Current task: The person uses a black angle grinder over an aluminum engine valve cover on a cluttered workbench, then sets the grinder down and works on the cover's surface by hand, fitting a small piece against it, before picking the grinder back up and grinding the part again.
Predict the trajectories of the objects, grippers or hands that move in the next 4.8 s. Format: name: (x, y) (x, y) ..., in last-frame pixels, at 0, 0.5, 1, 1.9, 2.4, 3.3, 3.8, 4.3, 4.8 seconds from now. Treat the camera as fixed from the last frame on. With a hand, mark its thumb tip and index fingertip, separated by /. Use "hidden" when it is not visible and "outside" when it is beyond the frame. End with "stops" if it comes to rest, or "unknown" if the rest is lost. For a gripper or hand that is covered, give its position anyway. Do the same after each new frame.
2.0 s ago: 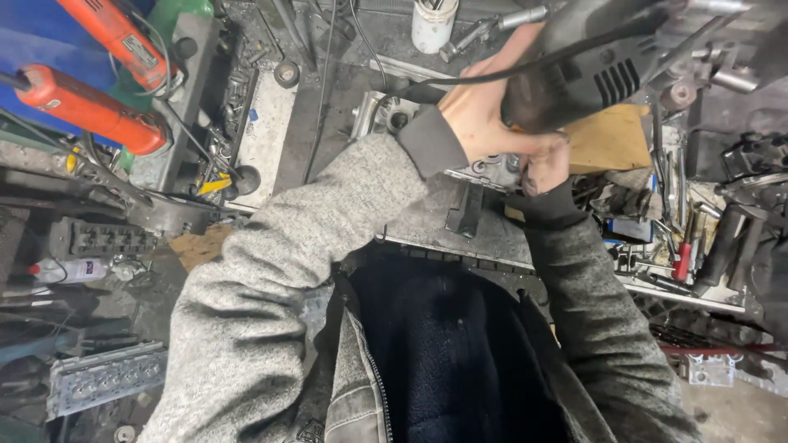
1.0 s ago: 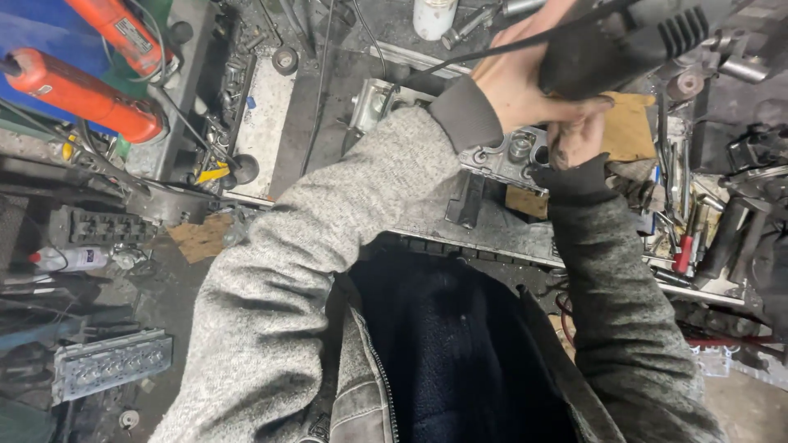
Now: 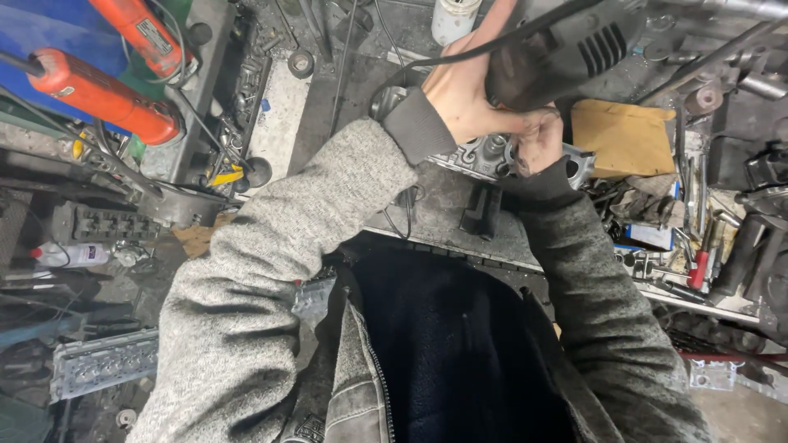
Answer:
black and orange corded grinder: (557, 54) (567, 62) (596, 63) (582, 85) (541, 42) (455, 12) (474, 31) (487, 24) (452, 12)
left hand: (536, 121)/outside (555, 130)/(549, 18) (575, 136)/(559, 19) (564, 154)/(555, 32) (530, 108)/outside (473, 45)/outside (473, 89)/outside (478, 85)/outside (469, 57)/outside
right hand: (534, 122)/(520, 117) (542, 129)/(530, 114) (559, 137)/(562, 98) (546, 151)/(550, 120) (525, 115)/(526, 87) (480, 67)/(473, 63) (476, 101)/(465, 94) (484, 101)/(478, 97) (478, 68)/(469, 67)

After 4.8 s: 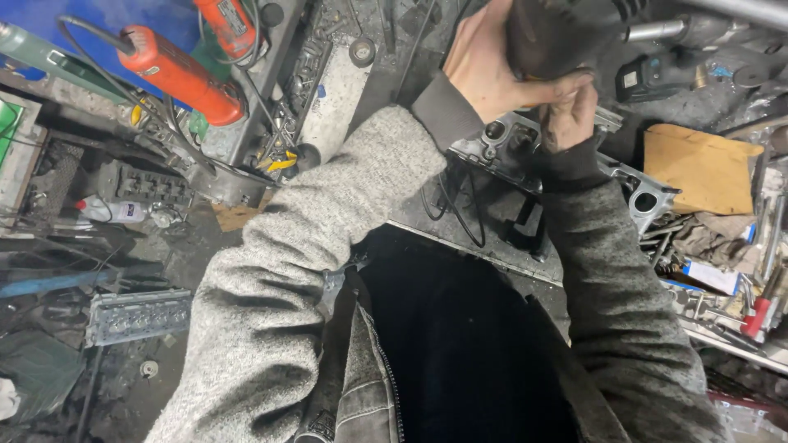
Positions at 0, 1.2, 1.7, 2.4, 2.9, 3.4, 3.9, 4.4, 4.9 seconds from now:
black and orange corded grinder: (560, 32) (578, 73) (591, 68) (614, 42) (580, 27) (702, 109) (706, 174) (305, 181) (178, 275)
left hand: (577, 89)/outside (582, 146)/(558, 34) (591, 138)/(559, 13) (600, 112)/outside (575, 83)/outside (654, 174)/(667, 41) (653, 236)/(685, 114) (373, 222)/(329, 132) (245, 303)/(207, 235)
right hand: (569, 92)/(556, 87) (567, 148)/(559, 132) (569, 136)/(555, 119) (591, 121)/(582, 94) (573, 96)/(561, 67) (639, 152)/(649, 115) (618, 188)/(635, 149) (381, 212)/(379, 124) (271, 277)/(265, 208)

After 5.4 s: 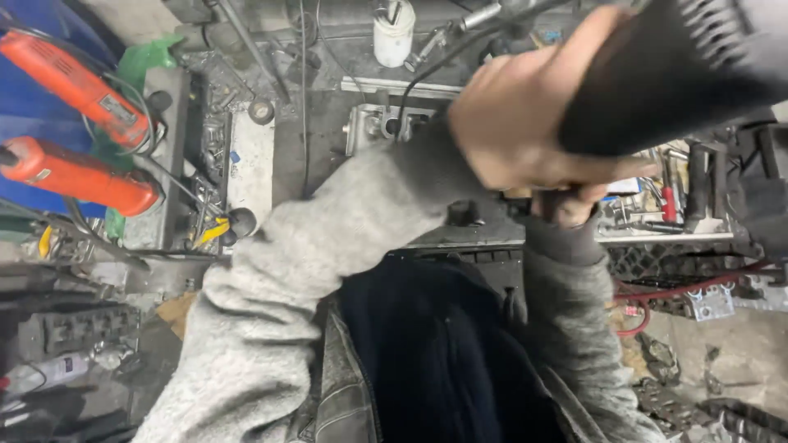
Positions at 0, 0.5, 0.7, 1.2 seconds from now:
black and orange corded grinder: (659, 86) (695, 90) (687, 92) (681, 90)
left hand: (631, 186)/(618, 10) (677, 162)/(680, 29) (677, 161)/(683, 41) (667, 158)/(677, 41)
right hand: (521, 200)/(492, 153) (618, 182)/(612, 140) (633, 172)/(634, 134) (649, 142)/(639, 102)

